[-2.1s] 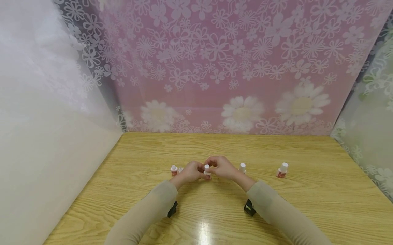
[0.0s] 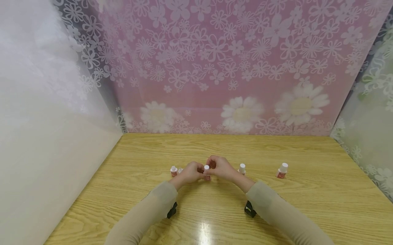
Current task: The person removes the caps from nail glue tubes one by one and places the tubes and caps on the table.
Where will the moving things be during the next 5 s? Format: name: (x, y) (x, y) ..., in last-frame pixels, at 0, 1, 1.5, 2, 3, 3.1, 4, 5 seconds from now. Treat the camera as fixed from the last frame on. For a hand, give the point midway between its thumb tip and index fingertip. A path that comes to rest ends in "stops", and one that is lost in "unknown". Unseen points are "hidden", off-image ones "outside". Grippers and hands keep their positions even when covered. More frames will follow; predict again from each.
white glue cap with brush: (206, 168) (207, 168) (206, 167) (207, 166) (208, 159) (208, 159) (209, 159) (211, 155)
right hand: (209, 169) (210, 168) (209, 168) (209, 165) (210, 158) (210, 157) (211, 158) (214, 151)

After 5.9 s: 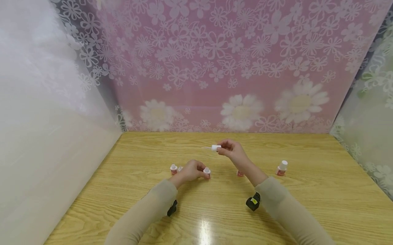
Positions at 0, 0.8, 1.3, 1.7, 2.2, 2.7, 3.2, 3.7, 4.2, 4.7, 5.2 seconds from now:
white glue cap with brush: (216, 148) (216, 146) (217, 146) (216, 148) (213, 158) (212, 166) (212, 172) stops
right hand: (221, 147) (222, 151) (220, 146) (219, 149) (215, 158) (215, 167) (215, 173) stops

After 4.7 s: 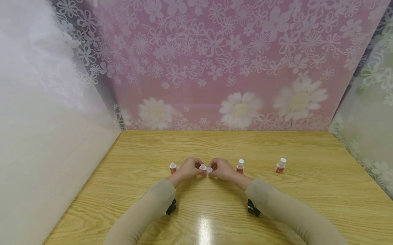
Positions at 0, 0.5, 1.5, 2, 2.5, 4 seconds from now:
left hand: (210, 170) (210, 169) (208, 154) (221, 154) (238, 155) (247, 158)
right hand: (213, 172) (213, 171) (217, 158) (231, 157) (246, 156) (251, 158)

